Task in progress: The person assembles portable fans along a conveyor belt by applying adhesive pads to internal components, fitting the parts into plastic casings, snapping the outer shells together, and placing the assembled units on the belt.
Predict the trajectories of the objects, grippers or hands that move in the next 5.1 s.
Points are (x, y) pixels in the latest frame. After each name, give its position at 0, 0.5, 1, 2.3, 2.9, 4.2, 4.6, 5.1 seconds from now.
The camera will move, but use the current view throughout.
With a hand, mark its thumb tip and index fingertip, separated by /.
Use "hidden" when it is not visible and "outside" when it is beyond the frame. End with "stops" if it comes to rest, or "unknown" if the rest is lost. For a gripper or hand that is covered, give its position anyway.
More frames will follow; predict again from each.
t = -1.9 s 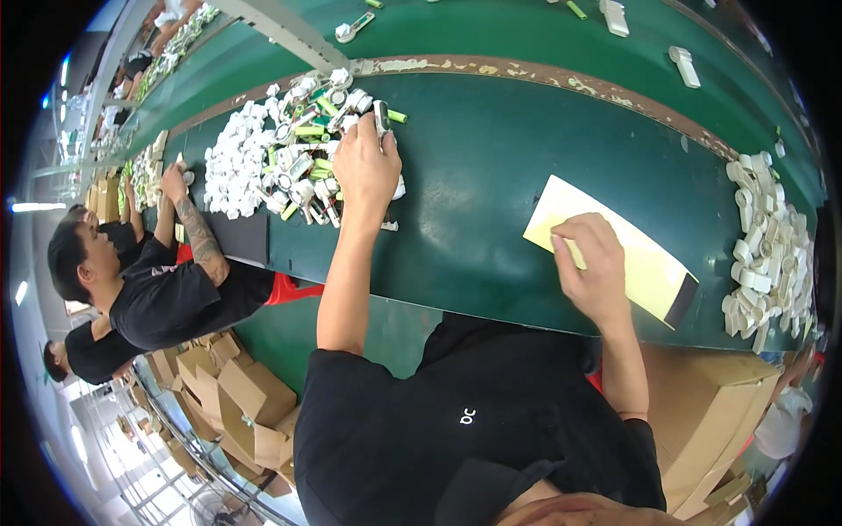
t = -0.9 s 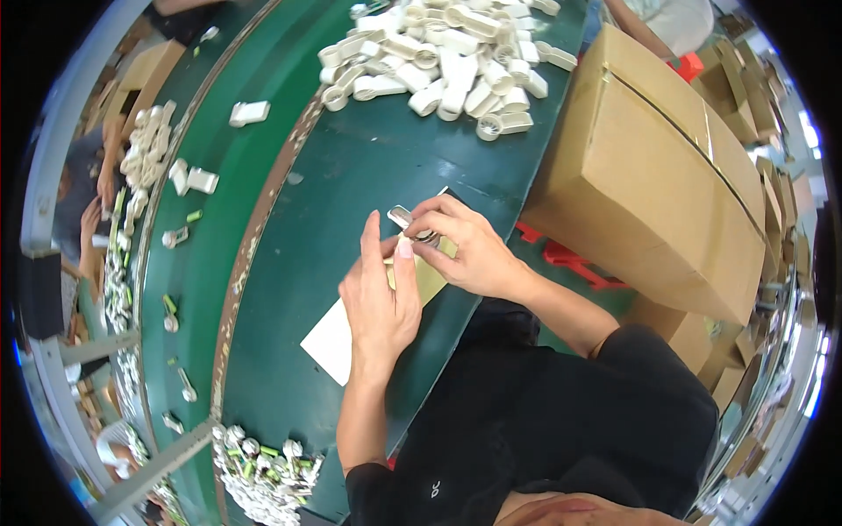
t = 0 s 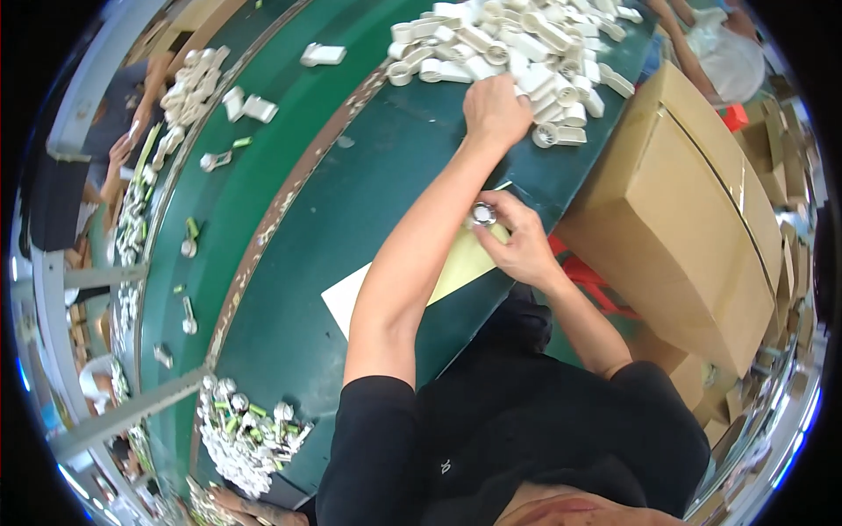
fan front panel with motor and green battery: (482, 213) (472, 181) (439, 232) (411, 254) (418, 259) (402, 255) (401, 256) (406, 246)
white plastic fan casing: (517, 87) (320, 253) (369, 258) (380, 274) (374, 268) (379, 270) (378, 271) (384, 276)
left hand: (519, 96)/(508, 83) (286, 245)/(297, 220) (348, 263)/(370, 243) (387, 288)/(378, 239) (384, 280)/(352, 234) (390, 295)/(345, 240) (390, 296)/(353, 240) (392, 298)/(362, 246)
right hand: (477, 226)/(473, 201) (490, 198)/(480, 174) (472, 244)/(451, 210) (440, 265)/(422, 238) (451, 269)/(429, 241) (432, 263)/(412, 239) (431, 262)/(410, 242) (433, 245)/(417, 230)

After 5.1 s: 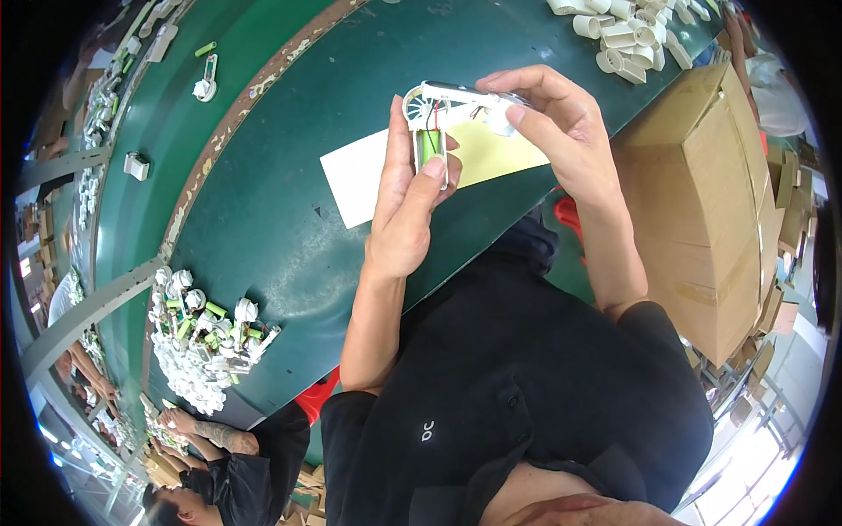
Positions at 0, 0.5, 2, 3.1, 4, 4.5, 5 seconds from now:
fan front panel with motor and green battery: (474, 100) (413, 118) (475, 128) (466, 110) (465, 100) hidden hidden
white plastic fan casing: (426, 134) (388, 137) (441, 133) (453, 136) (441, 123) (461, 124) (448, 125)
black adhesive pad: hidden hidden (570, 96) (478, 165) (477, 131) (481, 148) (468, 153)
yellow backing sheet of adhesive pads: (458, 155) (458, 155) (471, 147) (403, 160) stops
left hand: (436, 159)/(400, 97) (397, 151)/(392, 117) (448, 154)/(411, 107) (462, 171)/(408, 98) (460, 157)/(401, 92) (467, 164)/(417, 93) (463, 171)/(412, 98)
right hand: (510, 107)/(492, 86) (590, 80)/(587, 60) (575, 106)/(578, 102) (502, 163)/(507, 152) (510, 129)/(519, 121) (508, 136)/(510, 129) (483, 133)/(486, 131)

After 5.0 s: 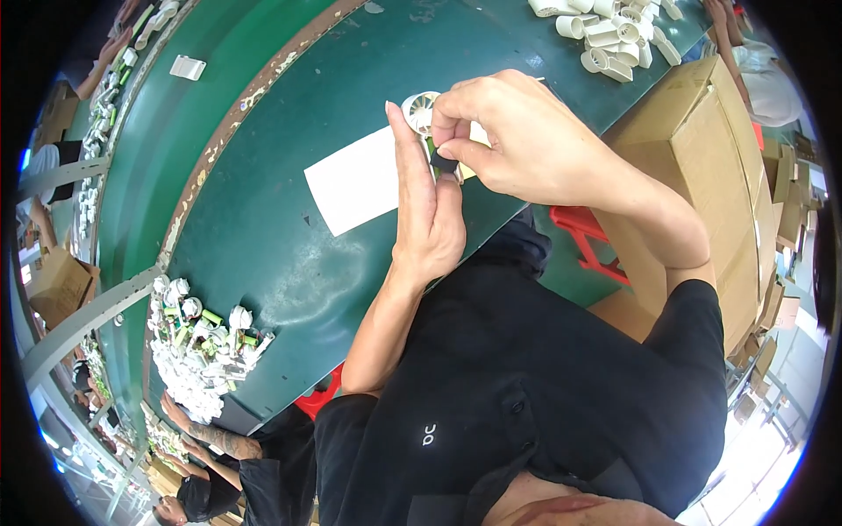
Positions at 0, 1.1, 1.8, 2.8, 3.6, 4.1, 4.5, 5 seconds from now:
fan front panel with motor and green battery: hidden hidden (431, 123) (458, 138) (454, 147) (448, 136) (447, 135) (448, 146)
white plastic fan casing: (426, 133) (420, 130) (403, 138) (411, 153) (413, 153) (405, 146) (414, 148) (422, 158)
black adhesive pad: (443, 160) (432, 153) (406, 154) hidden (423, 161) hidden hidden hidden
left hand: (444, 178)/(389, 109) (435, 160)/(387, 109) (411, 165)/(366, 111) (416, 163)/(391, 115) (431, 160)/(402, 113) (437, 165)/(380, 110) (441, 165)/(377, 104) (444, 172)/(389, 113)
right hand: (457, 139)/(461, 138) (444, 133)/(443, 125) (489, 108)/(536, 11) (474, 108)/(446, 126) (466, 163)/(450, 112) (460, 150)/(441, 102) (457, 140)/(428, 98) (456, 147)/(429, 105)

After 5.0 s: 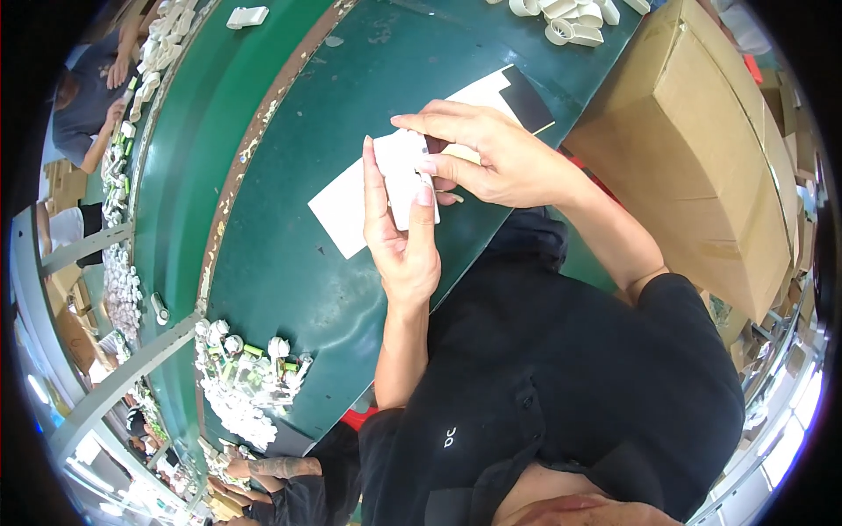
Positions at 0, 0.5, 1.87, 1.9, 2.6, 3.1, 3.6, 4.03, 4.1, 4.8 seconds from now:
fan front panel with motor and green battery: (424, 160) (453, 183) (329, 159) (328, 162) (184, 116) (185, 206) (211, 322) (423, 189) (473, 169) (640, 166)
white plastic fan casing: (401, 178) (432, 177) (358, 161) (358, 163) (182, 125) hidden hidden hidden hidden hidden
left hand: (424, 186)/(365, 142) (471, 207)/(410, 155) (324, 197)/(369, 154) (323, 198)/(368, 155) (194, 122)/(187, 139) (204, 301)/(196, 300) (218, 344)/(209, 332) (374, 213)/(380, 191) (418, 190)/(430, 169) (558, 15)/(545, 7)
right hand: (430, 160)/(397, 126) (418, 104)/(421, 137) (473, 92)/(464, 103) (470, 92)/(462, 103) (484, 128)/(477, 119) (474, 124)/(468, 117) (416, 167)/(403, 158) (439, 215)/(412, 172) (484, 194)/(463, 149) (643, 201)/(650, 158)

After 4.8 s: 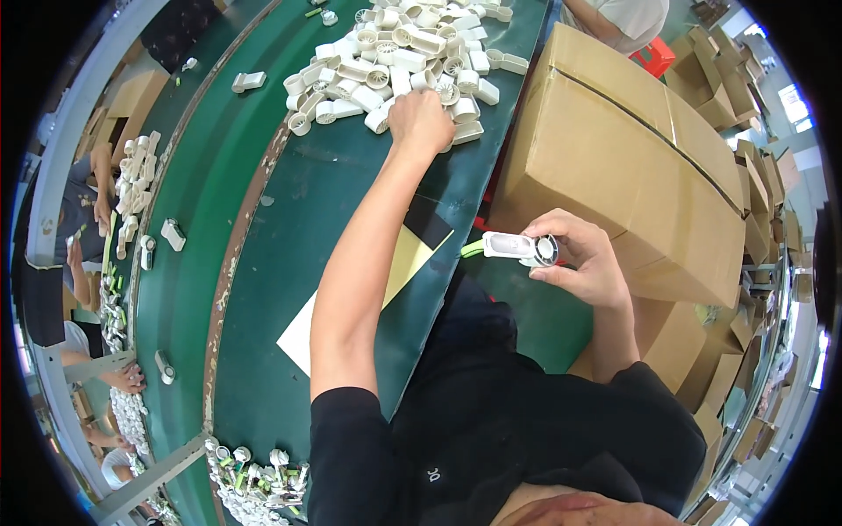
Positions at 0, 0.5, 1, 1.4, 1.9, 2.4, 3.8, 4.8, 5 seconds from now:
fan front panel with motor and green battery: (521, 247) (487, 230) (398, 300) (393, 327) (349, 313) (321, 318) (335, 318) (333, 285) (334, 284)
white plastic fan casing: hidden (385, 213) (380, 355) (368, 363) (358, 337) (337, 342) (319, 326) stops
left hand: (443, 115)/(431, 110) (408, 219)/(389, 204) (362, 355)/(378, 309) (375, 385)/(344, 319) (361, 354)/(322, 295) (341, 349)/(300, 303) (322, 333)/(290, 302) (308, 355)/(293, 302) (333, 350)/(293, 307)
right hand: (534, 276)/(528, 236) (508, 247)/(485, 202) (427, 312)/(384, 281) (425, 333)/(378, 306) (381, 319)/(338, 295) (350, 314)/(310, 301) (359, 307)/(322, 299) (353, 288)/(329, 269) (352, 287)/(325, 271)

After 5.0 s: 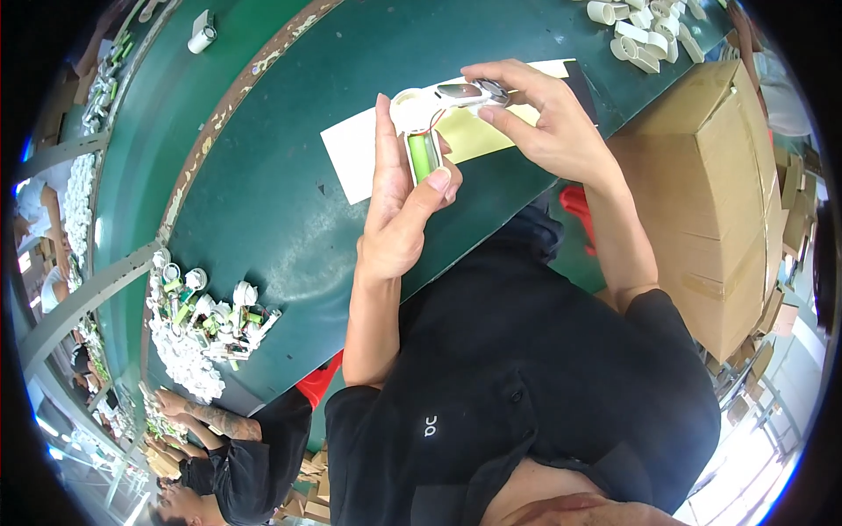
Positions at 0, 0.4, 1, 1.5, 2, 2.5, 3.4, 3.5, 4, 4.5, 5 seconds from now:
fan front panel with motor and green battery: (468, 93) (440, 102) (474, 109) (473, 109) (457, 101) (457, 84) hidden hidden hidden hidden hidden
white plastic fan casing: (420, 137) (412, 150) (444, 145) (442, 144) (436, 134) (440, 107) (457, 128) (454, 126) (441, 122) (426, 120) (423, 117)
black adhesive pad: hidden hidden hidden (571, 98) (569, 129) (582, 109) (484, 156) (478, 154) (461, 147) (442, 146) (440, 146)
yellow backing sheet of adhesive pads: (454, 131) (454, 131) (465, 121) (462, 122) (479, 117) (400, 121) stops
left hand: (443, 169)/(390, 94) (426, 167)/(394, 111) (450, 167)/(413, 107) (451, 169)/(412, 106) (447, 162)/(399, 99) (449, 136)/(404, 83) (476, 178)/(410, 96) (474, 175)/(406, 91) (468, 166)/(396, 91) (458, 151)/(391, 102) (457, 150)/(384, 91)
right hand: (490, 110)/(467, 73) (476, 117)/(466, 85) (581, 104)/(559, 79) (577, 94)/(573, 84) (582, 128)/(580, 122) (590, 110)/(588, 105) (499, 142)/(509, 136) (506, 144)/(503, 138) (480, 134)/(485, 132) (454, 140)/(460, 135) (450, 138)/(447, 139)

